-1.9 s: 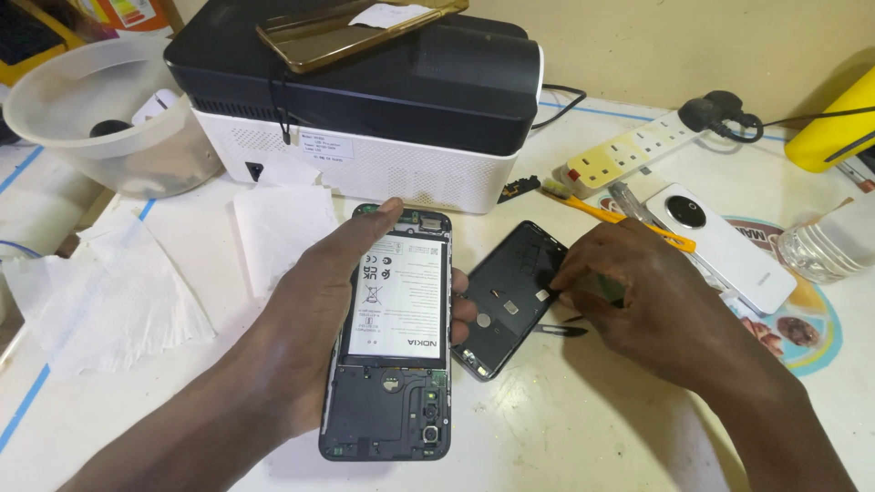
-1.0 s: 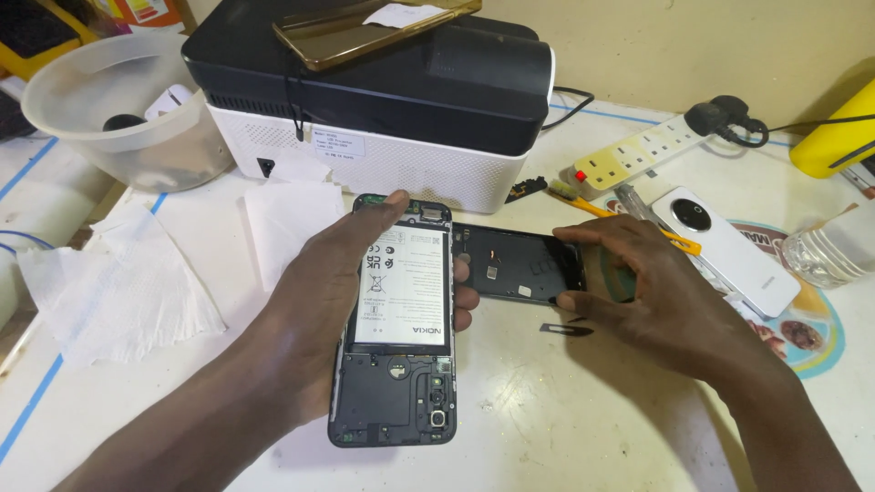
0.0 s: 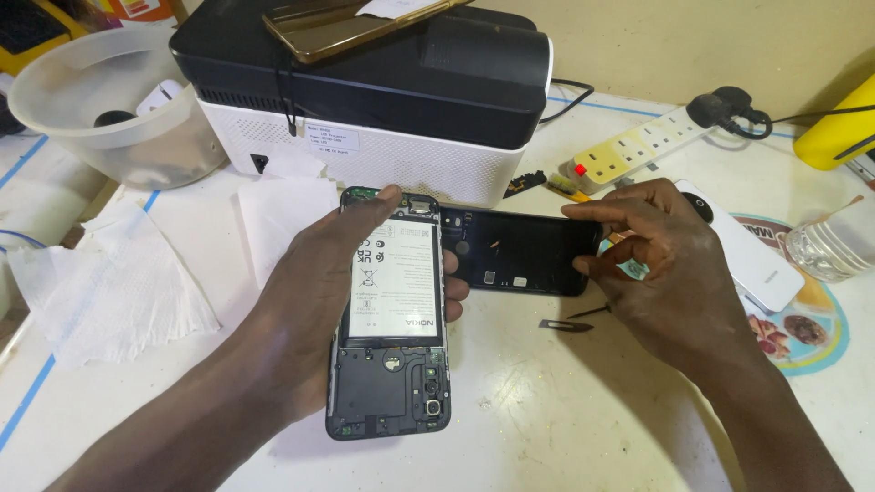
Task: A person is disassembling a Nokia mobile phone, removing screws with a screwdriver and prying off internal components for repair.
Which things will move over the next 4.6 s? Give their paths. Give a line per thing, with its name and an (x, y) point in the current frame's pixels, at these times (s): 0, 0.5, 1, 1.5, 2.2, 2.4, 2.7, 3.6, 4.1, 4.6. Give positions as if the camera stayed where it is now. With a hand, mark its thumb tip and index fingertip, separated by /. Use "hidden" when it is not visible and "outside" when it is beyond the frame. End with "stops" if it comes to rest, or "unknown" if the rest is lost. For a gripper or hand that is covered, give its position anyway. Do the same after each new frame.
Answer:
opened Nokia phone: (391, 313) (390, 311) (367, 284) (362, 279) (362, 281) (362, 282) (362, 284) (384, 310) (397, 324) (408, 342)
black phone back cover: (520, 253) (520, 254) (528, 270) (507, 306) (509, 297) (508, 291) (546, 257) (610, 213) (588, 240) (583, 233)
left hand: (394, 190)/(438, 233) (396, 187)/(427, 225) (360, 161)/(409, 196) (354, 159)/(400, 187) (356, 159)/(393, 188) (356, 158)/(398, 187) (358, 155)/(397, 190) (389, 189)/(424, 218) (412, 208)/(435, 245) (435, 233)/(448, 268)
right hand: (581, 267)/(566, 209) (597, 240)/(583, 221) (597, 282)/(598, 267) (602, 330)/(579, 321) (564, 334)/(525, 256) (554, 333)/(528, 255) (602, 306)/(580, 224) (665, 232)/(663, 205) (652, 230)/(650, 203) (861, 189)/(833, 189)

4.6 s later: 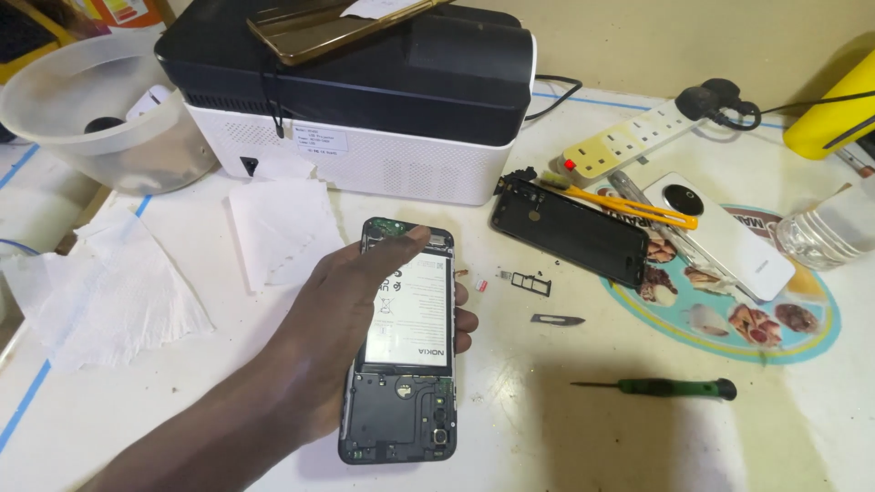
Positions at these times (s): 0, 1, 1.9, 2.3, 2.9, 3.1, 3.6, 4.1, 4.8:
opened Nokia phone: (403, 339) (406, 339) (411, 331) (412, 331) (411, 333) (413, 334) (413, 335) (424, 347) (429, 354)
green-handled screwdriver: (659, 388) (693, 355) (656, 206) (618, 219) (658, 201) (671, 212) (586, 284) stops
small black speaker cover piece: (514, 179) (514, 179) (514, 179) (514, 179) (514, 179) (514, 179) (514, 179) (518, 179) (552, 153)
left hand: (427, 231)/(441, 265) (438, 275)/(445, 269) (444, 278)/(438, 260) (451, 281)/(442, 262) (451, 283)/(441, 266) (450, 282)/(441, 266) (453, 283)/(444, 265) (471, 319)/(465, 281) (473, 320)/(466, 287)
right hand: (848, 176)/(821, 177) (695, 367)/(680, 344) (627, 207)/(630, 209) (588, 228)/(587, 222) (627, 211)/(627, 206) (638, 232)/(650, 210) (565, 218)/(567, 213) (553, 176)/(535, 174) (586, 165)/(578, 149)

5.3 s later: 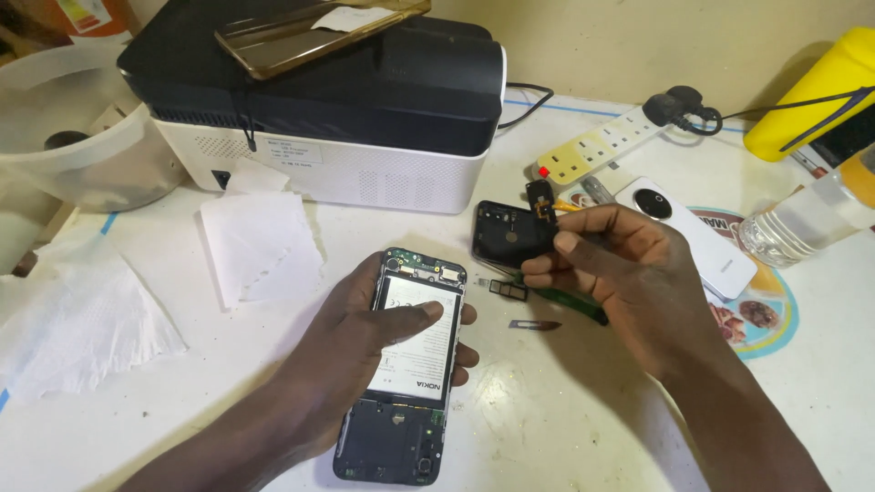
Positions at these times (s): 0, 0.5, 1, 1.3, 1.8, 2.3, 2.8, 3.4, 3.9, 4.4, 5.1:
opened Nokia phone: (406, 365) (407, 367) (419, 376) (419, 377) (421, 378) (420, 377) (419, 375) (418, 380) (419, 380) (420, 383) (423, 390)
small black speaker cover piece: (541, 208) (521, 239) (527, 273) (527, 250) (503, 270) (474, 281) (471, 284) (450, 280) (450, 283) (450, 288) (452, 297)
left hand: (440, 307)/(436, 286) (446, 309)/(442, 283) (462, 321)/(467, 290) (454, 322)/(469, 292) (458, 324)/(468, 295) (457, 320)/(467, 294) (460, 319)/(472, 293) (461, 323)/(469, 290) (461, 321)/(470, 295) (431, 266)/(471, 293) (446, 279)/(449, 325)
right hand: (561, 241)/(562, 230) (543, 254)/(540, 232) (553, 260)/(518, 240) (523, 279)/(542, 233) (514, 282)/(519, 259) (508, 277)/(511, 279) (506, 281)/(514, 280) (481, 294)/(480, 273) (477, 293)/(477, 274) (473, 294)/(466, 280) (468, 301)/(469, 288)

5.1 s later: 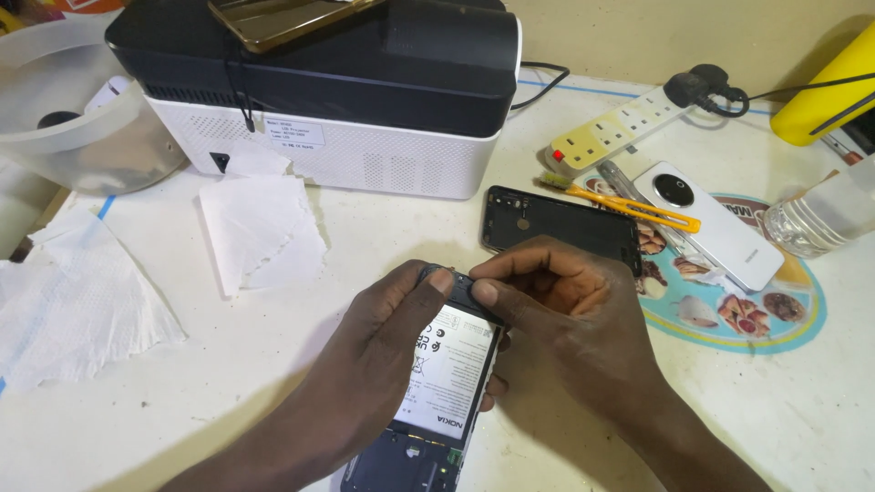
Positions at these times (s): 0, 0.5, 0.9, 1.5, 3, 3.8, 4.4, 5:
opened Nokia phone: (431, 385) (429, 387) (428, 384) (432, 388) (427, 383) (412, 372) stops
green-handled screwdriver: hidden hidden hidden hidden hidden (583, 247) (769, 196) hidden
small black speaker cover piece: (462, 288) (463, 289) (456, 289) (466, 294) (465, 288) (448, 273) (437, 269) (433, 268)
white smartphone: (710, 225) (710, 225) (710, 225) (710, 225) (710, 225) (710, 225) (701, 220) (744, 193)
left hand: (456, 269)/(458, 318) (447, 266)/(450, 317) (444, 275)/(425, 299) (472, 286)/(464, 320) (441, 267)/(458, 307) (439, 257)/(450, 292) (443, 270)/(454, 271) (443, 266)/(453, 279)
right hand: (479, 292)/(480, 278) (473, 313)/(474, 275) (479, 302)/(475, 280) (483, 300)/(490, 290) (508, 280)/(492, 281) (594, 270)/(600, 261) (705, 237)/(760, 226) (803, 197)/(804, 208)

